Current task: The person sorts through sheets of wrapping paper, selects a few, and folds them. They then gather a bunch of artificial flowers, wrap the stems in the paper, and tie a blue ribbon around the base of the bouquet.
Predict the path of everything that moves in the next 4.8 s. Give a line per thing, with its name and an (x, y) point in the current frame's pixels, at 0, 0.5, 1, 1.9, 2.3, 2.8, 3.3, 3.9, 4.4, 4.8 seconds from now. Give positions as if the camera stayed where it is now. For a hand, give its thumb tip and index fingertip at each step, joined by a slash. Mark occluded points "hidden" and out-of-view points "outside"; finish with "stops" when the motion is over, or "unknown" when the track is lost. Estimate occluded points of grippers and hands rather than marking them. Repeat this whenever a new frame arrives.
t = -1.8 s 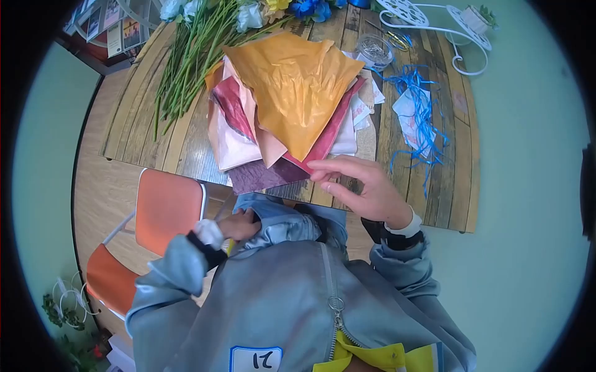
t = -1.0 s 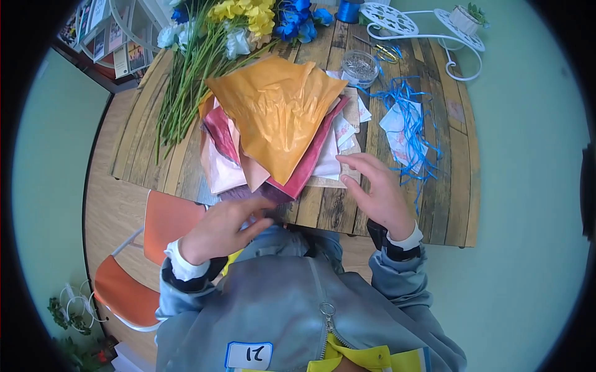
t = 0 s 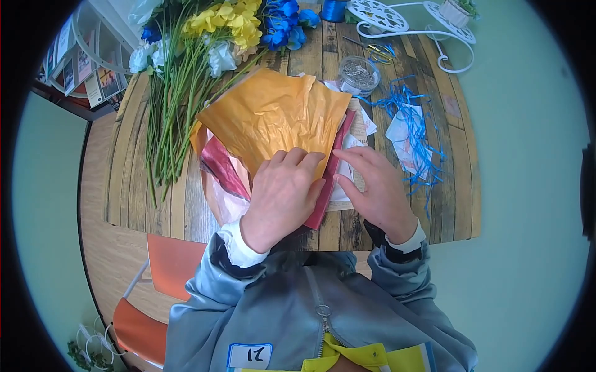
left hand: (318, 183)/(319, 157) (315, 180)/(317, 155) (318, 179)/(319, 156) (320, 178)/(318, 156) (319, 177)/(317, 154) (317, 178)/(315, 156) (315, 182)/(313, 160) (286, 194)/(292, 170) (274, 183)/(278, 153) (272, 178)/(263, 133)

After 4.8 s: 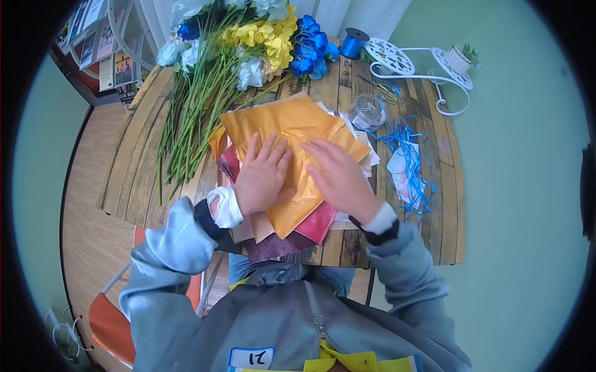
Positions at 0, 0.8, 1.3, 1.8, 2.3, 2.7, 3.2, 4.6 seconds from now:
orange wrapping paper sheet: (292, 158) (288, 159) (288, 159) (288, 159) (288, 159) (305, 127) (318, 104) (281, 156)
shiny pale pink wrapping paper sheet: (263, 226) (263, 226) (263, 226) (263, 226) (263, 226) (263, 226) (263, 226) (232, 171)
left hand: (288, 192)/(286, 150) (277, 191)/(271, 144) (279, 193)/(272, 142) (267, 201)/(272, 153) (244, 208)/(273, 161) (231, 176)/(235, 133) (241, 145)/(223, 117) (222, 116)/(229, 120)
right hand: (313, 171)/(311, 150) (321, 173)/(319, 146) (288, 150)/(283, 126) (308, 196)/(298, 168) (326, 213)/(311, 183) (343, 159)/(340, 158) (358, 148)/(352, 140) (301, 201)/(278, 196)

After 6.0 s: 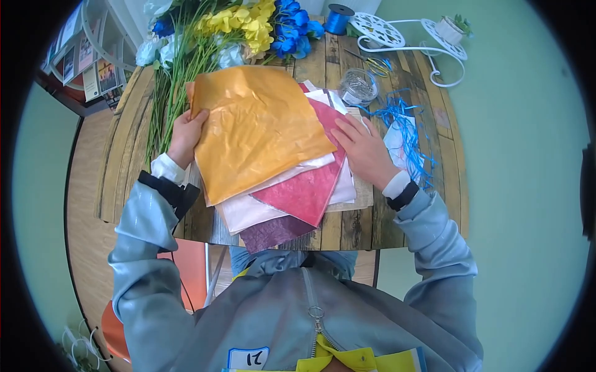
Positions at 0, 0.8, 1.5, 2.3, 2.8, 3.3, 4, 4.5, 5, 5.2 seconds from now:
orange wrapping paper sheet: (258, 130) (255, 105) (264, 108) (270, 158) (272, 158) (285, 140) (303, 134) (312, 127) (308, 139) (304, 142)
shiny pale pink wrapping paper sheet: (303, 167) (300, 157) (308, 171) (332, 182) (332, 183) (342, 178) (338, 173) (345, 169) (344, 182) (338, 192)
crimson wrapping paper sheet: (305, 186) (305, 186) (292, 199) (289, 228) (286, 228) (286, 218) (290, 202) (291, 194) (285, 205) (285, 209)
left hand: (206, 110)/(209, 111) (219, 85)/(236, 88) (227, 86)/(246, 89) (219, 150)/(223, 147) (221, 154)/(225, 151) (226, 138)/(227, 134) (249, 135)/(259, 149) (246, 131)/(275, 146) (257, 138)/(276, 142) (268, 150)/(275, 149)
right hand: (348, 148)/(337, 131) (350, 171)/(345, 165) (342, 115)/(335, 120) (327, 134)/(326, 132) (322, 136)/(320, 135) (342, 125)/(338, 126) (364, 115)/(354, 114) (384, 113)/(371, 104) (372, 129)/(361, 125) (363, 136)/(354, 134)

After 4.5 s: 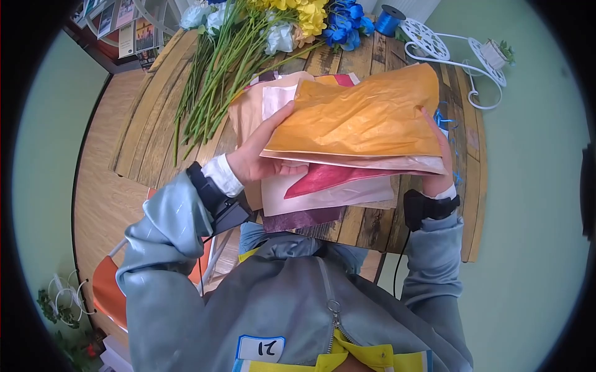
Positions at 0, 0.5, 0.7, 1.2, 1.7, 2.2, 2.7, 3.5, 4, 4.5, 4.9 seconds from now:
orange wrapping paper sheet: (359, 116) (350, 128) (344, 131) (335, 129) (328, 137) (328, 136) (329, 135) (347, 109) (340, 134) (331, 100) (303, 112)
shiny pale pink wrapping paper sheet: (386, 164) (380, 177) (370, 186) (360, 184) (356, 194) (358, 189) (359, 184) (352, 146) (362, 185) (356, 164) (343, 164)
crimson wrapping paper sheet: (331, 177) (320, 189) (314, 193) (307, 196) (303, 204) (303, 203) (300, 202) (317, 168) (310, 192) (297, 173) (290, 182)
left hand: (290, 107)/(316, 128) (300, 116)/(317, 125) (308, 131)/(314, 132) (290, 134)/(293, 128) (282, 150)/(284, 143) (282, 150)/(284, 143) (281, 150)/(284, 143) (279, 121)/(264, 123) (285, 117)/(302, 126) (277, 98)/(281, 91) (256, 123)/(259, 114)
right hand: (429, 119)/(417, 107) (412, 133)/(401, 127) (401, 138)/(392, 134) (389, 140)/(383, 132) (383, 154)/(383, 146) (382, 155)/(379, 156) (391, 150)/(384, 149) (406, 123)/(397, 114) (401, 146)/(390, 137) (394, 120)/(388, 106) (364, 120)/(360, 107)

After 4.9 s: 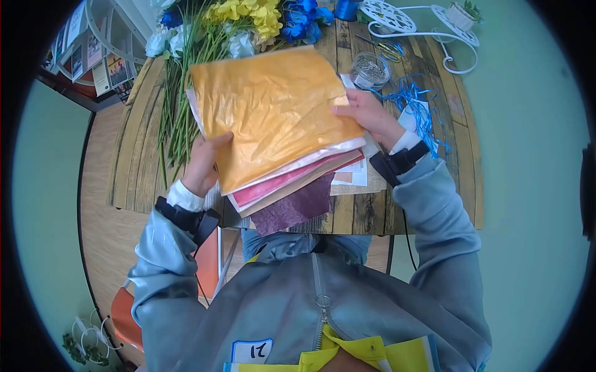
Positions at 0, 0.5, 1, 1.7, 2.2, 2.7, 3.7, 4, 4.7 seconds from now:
orange wrapping paper sheet: (272, 113) (275, 125) (276, 126) (307, 117) (345, 98) (318, 85) (280, 128) (270, 128) (269, 113)
shiny pale pink wrapping paper sheet: (321, 155) (318, 165) (318, 164) (338, 162) (367, 143) (356, 143) (306, 179) (296, 182) (297, 158)
crimson wrapping paper sheet: (275, 183) (274, 193) (272, 194) (296, 179) (312, 151) (279, 153) (269, 198) (256, 199) (257, 182)
dark purple wrapping paper sheet: (295, 206) (295, 206) (295, 206) (295, 206) (270, 170) (280, 186) (351, 106) (347, 111) (283, 194)
small white card with pink print: (350, 173) (350, 173) (350, 173) (350, 173) (350, 173) (350, 173) (350, 173) (350, 173) (354, 161)
left hand: (229, 134)/(232, 124) (234, 148)/(235, 139) (234, 144)/(235, 137) (236, 133)/(226, 123) (241, 117)/(242, 101) (224, 90)/(254, 104) (236, 135)/(241, 131) (226, 134)/(231, 132) (223, 122)/(233, 119)
right hand: (333, 108)/(328, 96) (337, 116)/(343, 109) (326, 119)/(324, 114) (358, 122)/(353, 113) (404, 97)/(398, 85) (395, 89)/(388, 72) (352, 149)/(351, 127) (362, 141)/(364, 127) (351, 144)/(352, 138)

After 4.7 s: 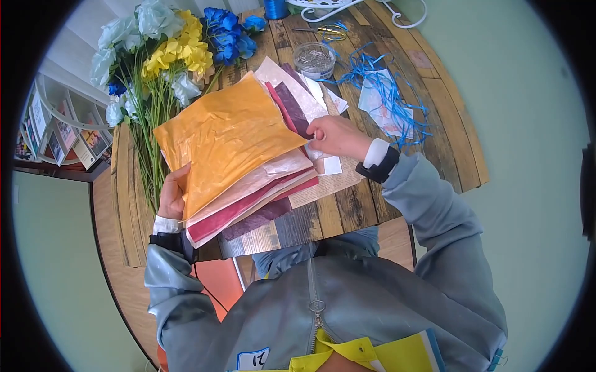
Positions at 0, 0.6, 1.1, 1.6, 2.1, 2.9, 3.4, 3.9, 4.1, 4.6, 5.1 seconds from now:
orange wrapping paper sheet: (228, 141) (229, 146) (243, 147) (249, 142) (250, 144) (250, 148) (243, 145) (243, 146) (240, 145) (233, 146) (245, 145)
shiny pale pink wrapping paper sheet: (270, 174) (267, 181) (290, 184) (297, 183) (299, 185) (278, 204) (293, 193) (289, 181) (286, 172) (283, 152) (298, 167)
crimson wrapping paper sheet: (237, 210) (239, 214) (260, 214) (255, 215) (256, 218) (251, 224) (280, 205) (280, 205) (280, 205) (280, 205) (288, 191)
dark purple wrapping paper sheet: (261, 216) (262, 218) (292, 76) hidden hidden hidden hidden hidden hidden hidden hidden
small white card with pink print: (324, 158) (317, 139) (374, 103) stops
left hand: (189, 166)/(199, 159) (189, 170)/(198, 164) (206, 171)/(204, 162) (207, 161)/(207, 154) (209, 160)/(199, 152) (269, 196)/(251, 150) (287, 215)/(277, 173) (272, 193)/(273, 175) (266, 191)/(268, 179) (260, 186)/(253, 179) (275, 201)/(263, 188)
right hand: (313, 144)/(313, 137) (328, 125)/(331, 125) (365, 91)/(367, 81) (310, 119)/(316, 119) (311, 119)/(315, 108) (296, 185)/(272, 168) (314, 193)/(291, 174) (307, 181)/(287, 167) (307, 173)/(286, 160) (330, 138)/(330, 129) (323, 138)/(315, 125)

